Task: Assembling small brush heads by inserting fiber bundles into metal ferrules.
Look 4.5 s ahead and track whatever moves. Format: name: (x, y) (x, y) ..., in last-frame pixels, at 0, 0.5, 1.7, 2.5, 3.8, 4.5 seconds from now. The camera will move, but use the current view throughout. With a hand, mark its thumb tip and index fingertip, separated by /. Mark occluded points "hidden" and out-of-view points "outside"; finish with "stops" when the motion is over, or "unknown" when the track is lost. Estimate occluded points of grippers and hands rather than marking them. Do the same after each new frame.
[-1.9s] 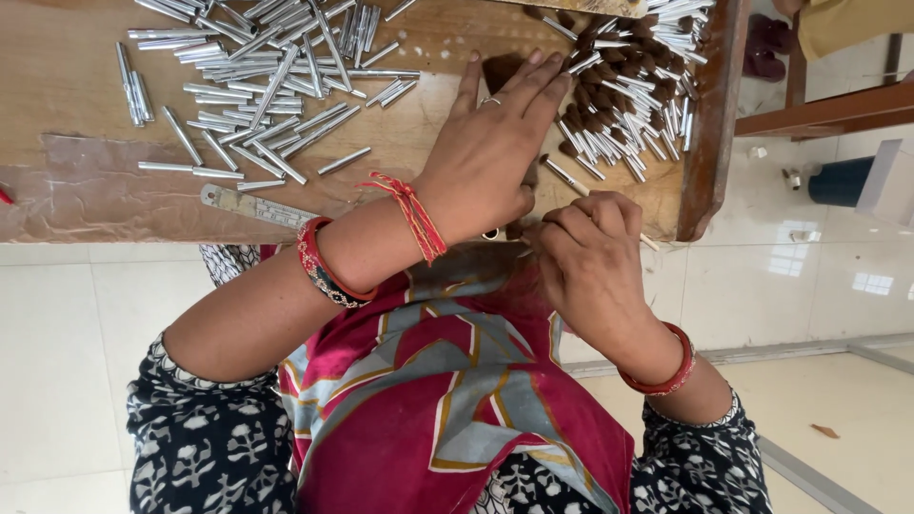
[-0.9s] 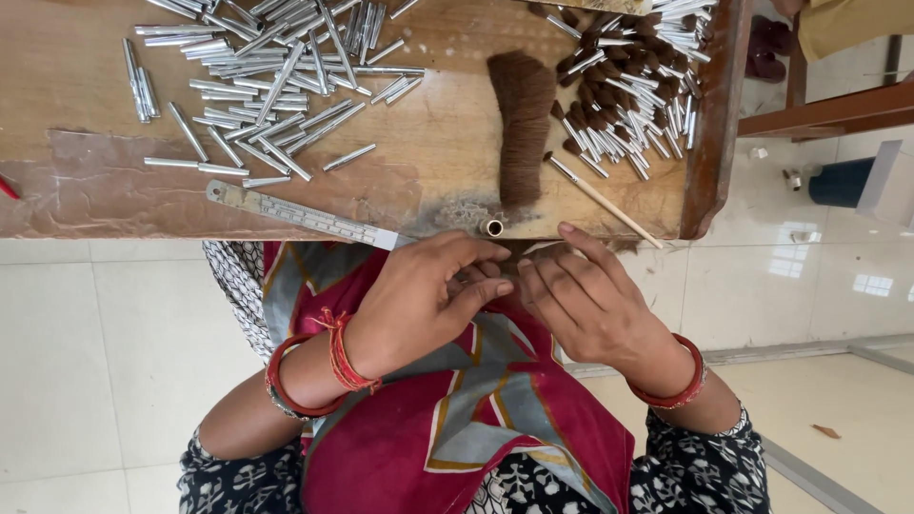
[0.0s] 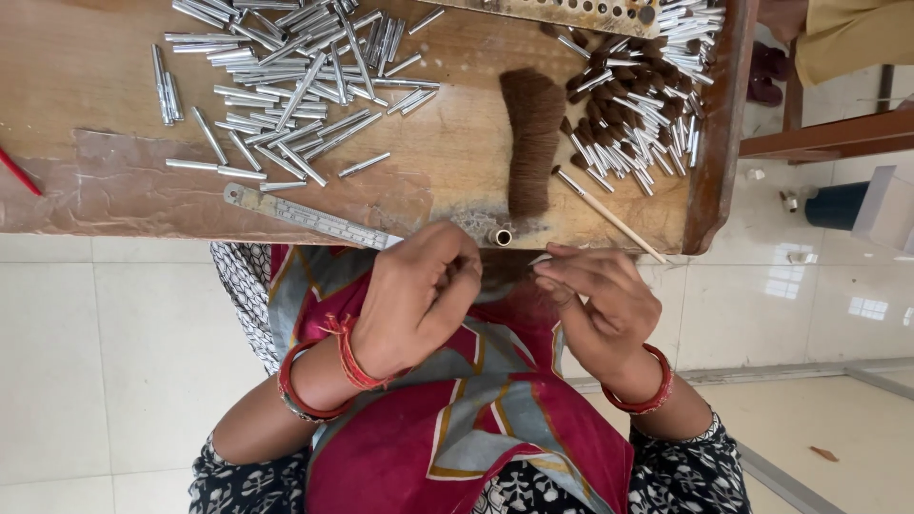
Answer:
small brass shaping cup: (503, 237) (517, 248) (517, 251) (509, 240) (504, 233) (504, 233)
small brown fiber tuft: (460, 266) (514, 244) (517, 250) (508, 240) (520, 283) (500, 283)
left hand: (484, 274)/(481, 268) (501, 256)/(512, 229) (492, 272)/(502, 190) (503, 255)/(495, 232) (504, 289)/(519, 282) (487, 282)/(490, 281)
right hand: (541, 280)/(542, 267) (532, 253)/(532, 239) (510, 263)/(515, 234) (515, 253)/(513, 227) (538, 283)/(534, 272) (526, 292)/(519, 277)

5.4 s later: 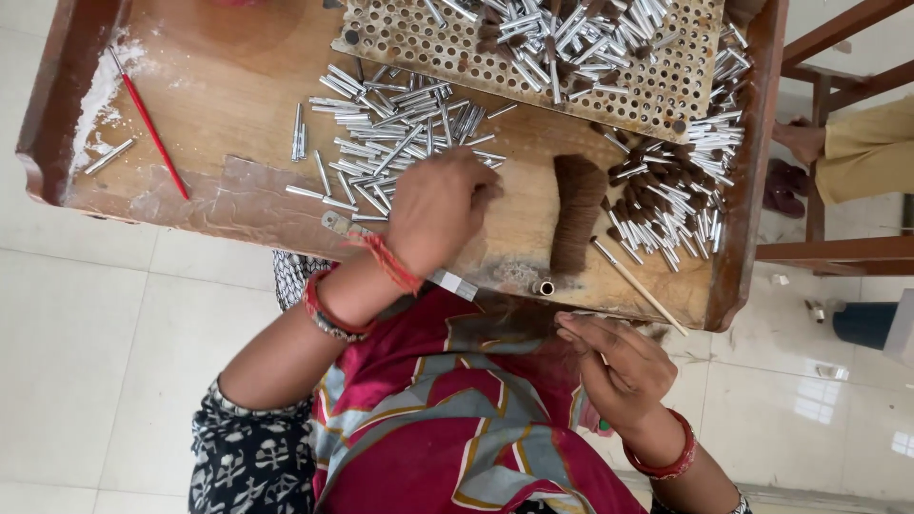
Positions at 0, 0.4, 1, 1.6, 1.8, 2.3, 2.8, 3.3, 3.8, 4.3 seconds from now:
silver metal ferrule: (502, 197) (513, 208) (549, 330) (545, 333) (538, 322) (540, 320) (541, 317) (543, 319) (561, 327) (522, 302)
small brown fiber tuft: (551, 320) (556, 322) (556, 338) (549, 339) (546, 329) (551, 329) (563, 331) (557, 329) hidden hidden
left hand: (496, 197)/(493, 194) (496, 216)/(496, 199) (531, 318)/(529, 311) (529, 321)/(530, 320) (526, 313)/(523, 306) (526, 315)/(523, 308) (527, 316)/(521, 305) (526, 312)/(524, 305) (546, 320)/(548, 313) (527, 315)/(534, 300)
right hand: (581, 332)/(572, 313) (582, 330)/(577, 317) (568, 341)/(569, 331) (557, 341)/(562, 330) (552, 331)/(557, 317) (556, 336)/(557, 313) (548, 350)/(574, 292) (564, 337)/(564, 310) (557, 337)/(570, 309) unknown

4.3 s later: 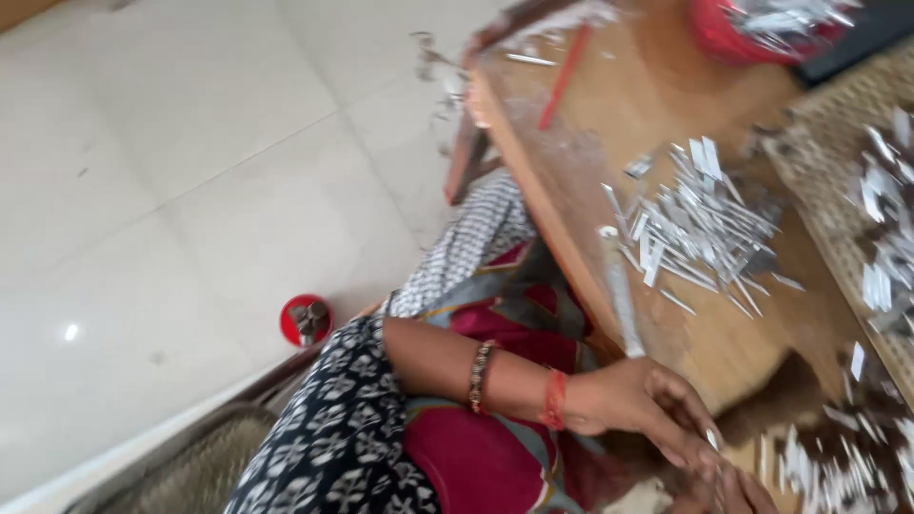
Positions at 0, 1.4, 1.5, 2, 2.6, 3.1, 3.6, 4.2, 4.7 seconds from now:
silver metal ferrule: (711, 440) (710, 462) (712, 462) (711, 476) (693, 489) (679, 474) (643, 418) (635, 404) outside
small brown fiber tuft: hidden hidden hidden (724, 482) (700, 484) (674, 467) (640, 405) (630, 391) hidden
left hand: (693, 449)/(701, 442) (702, 458)/(710, 450) (705, 457)/(713, 450) (693, 480)/(714, 472) (680, 496)/(698, 488) (648, 476)/(676, 470) (609, 358)/(645, 358) (605, 359)/(642, 360) (711, 424)/(759, 407)

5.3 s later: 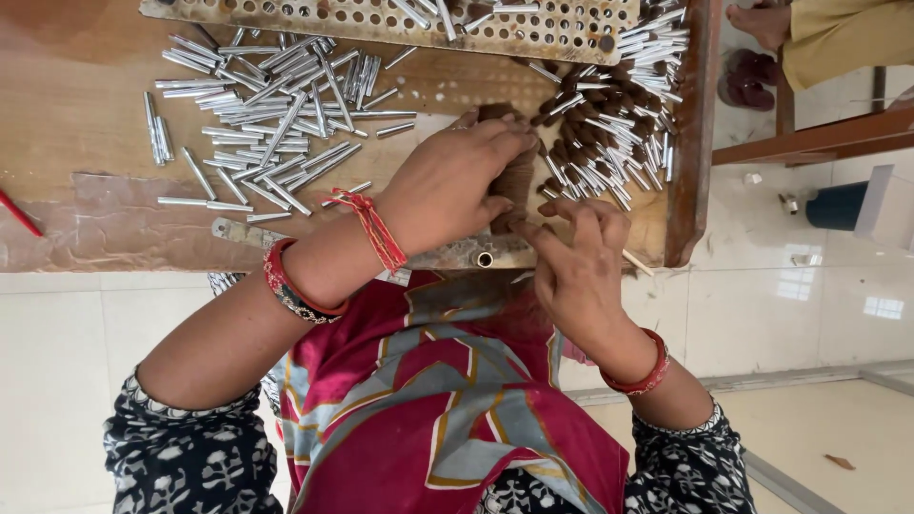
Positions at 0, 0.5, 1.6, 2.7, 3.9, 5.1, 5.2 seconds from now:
small brass shaping cup: (486, 258) (486, 258) (486, 258) (486, 258) (493, 261) (513, 260) (506, 256)
small brown fiber tuft: hidden (513, 238) (504, 246) (493, 308) (490, 256) hidden hidden
left hand: (500, 209)/(524, 138) (504, 222)/(532, 116) (499, 210)/(504, 110) (489, 308)/(488, 306) (479, 268)/(490, 244) (481, 325)/(491, 298) (485, 344)/(494, 322)
right hand: (550, 252)/(518, 228) (526, 255)/(518, 238) (524, 263)/(516, 240) (499, 320)/(503, 287) (510, 270)/(505, 248) (511, 263)/(526, 243) (497, 258)/(507, 239)

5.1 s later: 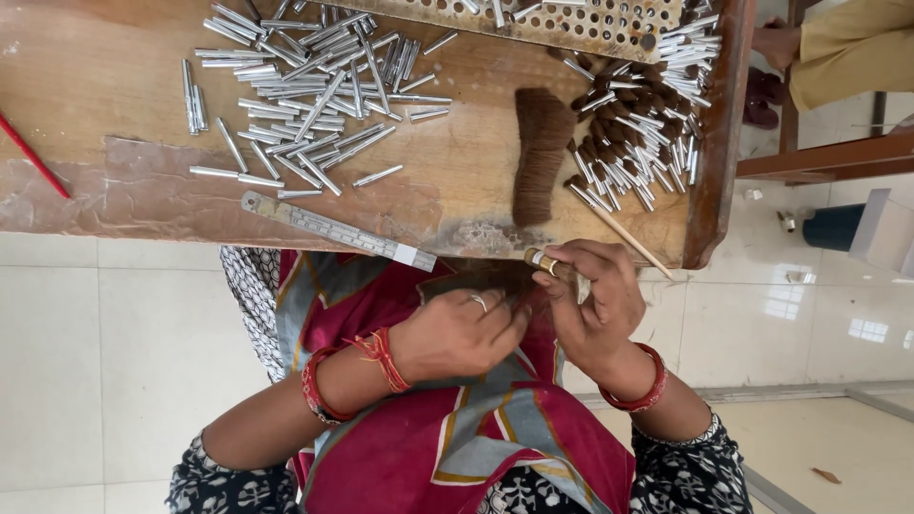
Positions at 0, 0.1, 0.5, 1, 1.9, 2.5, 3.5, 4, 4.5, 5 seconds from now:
small brass shaping cup: (543, 263) (535, 259) (512, 253) (512, 255) (500, 263) (508, 248) stops
silver metal ferrule: (428, 114) (428, 114) (428, 114) (428, 114) (428, 114) (428, 114) (428, 114) (428, 114) (467, 196) (511, 289)
small brown fiber tuft: hidden hidden (512, 253) (511, 255) (497, 259) (520, 285) (521, 300) (502, 305) (517, 287) (522, 293)
left hand: (500, 326)/(514, 299) (501, 345)/(512, 324) (512, 292)/(495, 258) (511, 273)/(496, 246) (491, 283)/(483, 267) (505, 285)/(517, 284) (507, 301)/(507, 303) (494, 307)/(495, 309) (422, 128)/(429, 96) (495, 278)/(496, 262)
right hand: (539, 266)/(558, 248) (524, 261)/(539, 243) (516, 263)/(516, 240) (520, 270)/(516, 242) (509, 273)/(504, 250) (540, 282)/(538, 271) (533, 312)/(526, 282) (523, 313)/(514, 298) (550, 296)/(538, 280) (547, 300)/(544, 291)

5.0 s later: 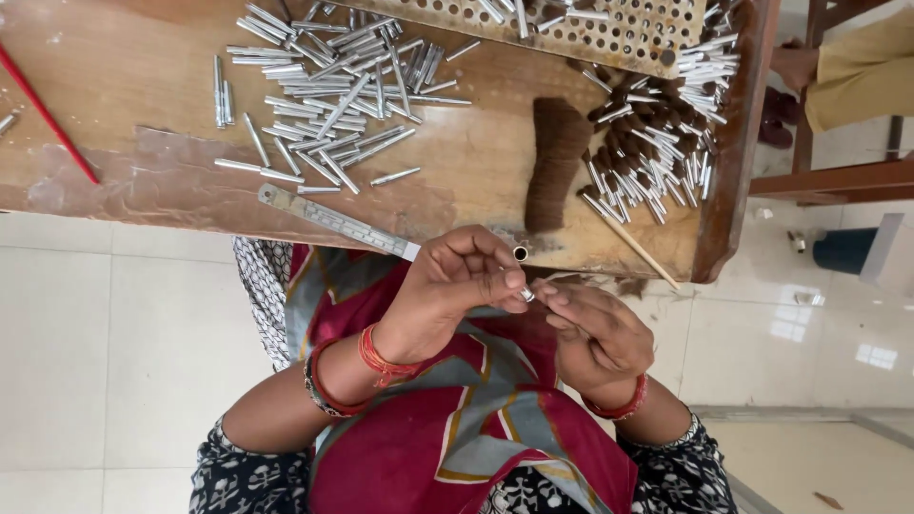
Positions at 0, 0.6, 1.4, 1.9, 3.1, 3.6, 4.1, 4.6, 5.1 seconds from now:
metal-tipped wooden stick: (631, 243) (631, 243) (631, 243) (631, 243) (631, 243) (639, 276) (590, 307) (605, 294) (642, 247)
silver metal ferrule: (524, 293) (531, 303) (526, 292) (523, 292) (517, 279) (496, 226) (511, 239) (506, 220) (536, 275)
small brown fiber tuft: (536, 297) (538, 308) (537, 299) (545, 305) hidden hidden hidden (505, 209) (548, 270)
left hand: (509, 281)/(511, 266) (512, 286)/(512, 279) (509, 287)/(506, 275) (515, 294)/(510, 279) (514, 291)/(514, 271) (493, 235)/(494, 219) (507, 247)/(505, 230) (508, 246)/(508, 228) (531, 291)/(534, 270)
right hand: (559, 306)/(558, 296) (541, 305)/(547, 294) (536, 307)/(542, 274) (549, 313)/(549, 286) (532, 296)/(545, 280) (627, 268)/(633, 251) (582, 302)/(575, 278) (596, 284)/(593, 264) (561, 278)/(568, 260)

